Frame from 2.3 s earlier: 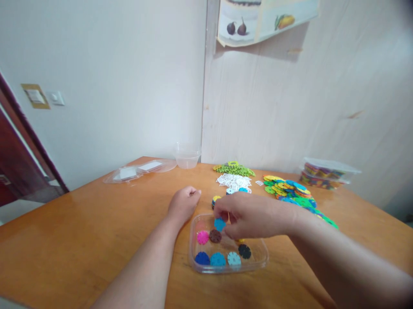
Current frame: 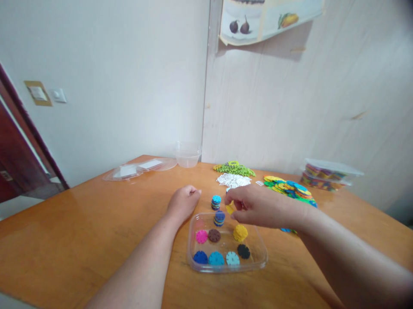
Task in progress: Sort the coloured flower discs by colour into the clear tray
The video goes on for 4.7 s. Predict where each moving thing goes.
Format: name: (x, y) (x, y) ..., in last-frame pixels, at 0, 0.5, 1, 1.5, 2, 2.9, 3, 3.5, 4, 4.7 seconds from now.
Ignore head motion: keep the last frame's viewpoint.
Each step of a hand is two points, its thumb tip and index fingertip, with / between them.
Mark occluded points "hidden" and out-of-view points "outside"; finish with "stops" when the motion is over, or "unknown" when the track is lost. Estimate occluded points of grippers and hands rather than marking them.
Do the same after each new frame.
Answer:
yellow flower disc: (230, 209) (240, 229) stops
turquoise flower disc: (216, 198) (216, 198) (216, 198) (216, 199) (215, 199) (217, 256) stops
right hand: (239, 215)/(229, 209) (254, 230)/(243, 228) (245, 223)/(234, 225) (218, 199)/(220, 196) (219, 202)/(218, 196) (229, 252)/(221, 253) (230, 248)/(228, 256) (231, 249)/(233, 259) (224, 202)/(220, 200) (220, 200)/(218, 195)

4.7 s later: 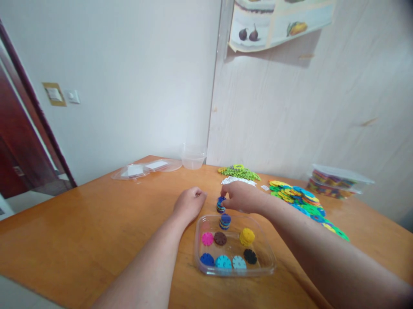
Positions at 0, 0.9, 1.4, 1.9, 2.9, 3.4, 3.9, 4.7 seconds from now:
dark blue flower disc: (221, 200) (207, 260) stops
sky blue flower disc: hidden (222, 203) (222, 203) (221, 203) (225, 256) (221, 262) stops
right hand: (226, 202)/(224, 197) (222, 256)/(205, 261) (229, 190)/(224, 189) (222, 206)/(223, 201) (235, 249)/(231, 257) (231, 250)/(233, 261) (236, 199)/(233, 200) (225, 205)/(224, 202)

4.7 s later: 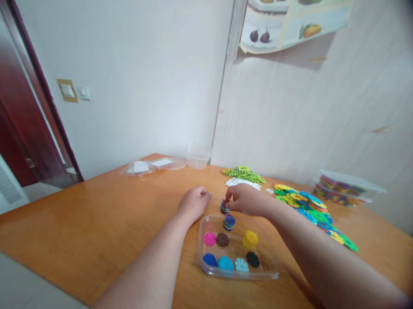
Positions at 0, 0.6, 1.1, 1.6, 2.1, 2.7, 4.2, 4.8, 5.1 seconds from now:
brown flower disc: (225, 203) (223, 237) (222, 239) (222, 239) (222, 239) hidden hidden hidden hidden
brown flower disc: hidden (225, 205) (225, 205) (225, 204) (227, 223) (222, 238) stops
dark blue flower disc: hidden hidden hidden hidden (224, 205) (224, 205) (225, 203) (209, 255) (208, 253)
right hand: (229, 206)/(229, 202) (231, 240)/(228, 238) (231, 211)/(229, 208) (229, 208)/(227, 204) (238, 231)/(228, 228) (233, 224)/(229, 221) (232, 211)/(226, 204) (222, 251)/(210, 259) (218, 245)/(210, 247)

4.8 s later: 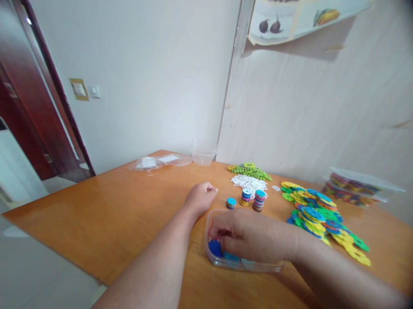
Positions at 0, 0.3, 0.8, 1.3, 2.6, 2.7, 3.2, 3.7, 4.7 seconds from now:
clear plastic tray: (240, 253) (240, 253) (240, 253) (240, 253) (240, 253) (240, 253) (240, 253) (240, 253) (265, 238)
dark blue flower disc: (215, 246) (214, 244) (214, 243) (214, 242) (277, 260) stops
left hand: (216, 191)/(214, 195) (216, 191)/(214, 195) (216, 191)/(214, 195) (215, 191)/(213, 195) (216, 191)/(213, 195) (216, 191)/(213, 195) (216, 189)/(212, 196) (224, 190)/(214, 200) (245, 209)/(233, 214)
right hand: (228, 243)/(216, 250) (224, 238)/(216, 239) (226, 242)/(218, 248) (226, 244)/(213, 247) (225, 242)/(221, 251) (225, 239)/(223, 248) (279, 225)/(292, 243) (292, 252)/(298, 267) (303, 231)/(293, 230)

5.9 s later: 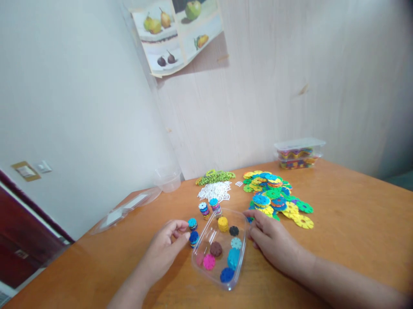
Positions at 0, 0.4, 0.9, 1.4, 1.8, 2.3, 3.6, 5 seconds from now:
dark blue flower disc: (194, 236) (194, 235) (189, 231) (189, 259) (189, 259) (186, 263) (226, 274) (226, 274)
left hand: (191, 232)/(191, 228) (197, 241)/(196, 233) (192, 235)/(193, 225) (195, 225)/(198, 222) (188, 251)/(184, 249) (187, 258)/(182, 255) (223, 256)/(224, 251) (196, 240)/(197, 237)

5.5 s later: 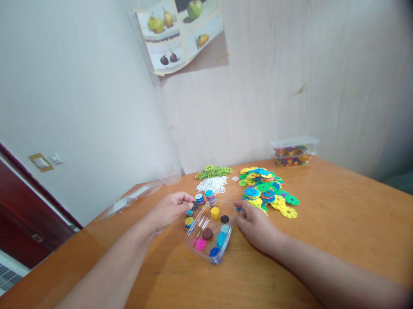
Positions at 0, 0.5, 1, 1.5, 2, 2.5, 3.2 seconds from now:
black flower disc: (194, 206) (224, 215) (226, 218) (226, 218) (228, 219) stops
left hand: (195, 206)/(196, 205) (218, 213)/(222, 211) (218, 213)/(222, 214) (218, 224)/(219, 230) (220, 224)/(222, 231) (199, 208)/(201, 212) (192, 224)/(191, 217)

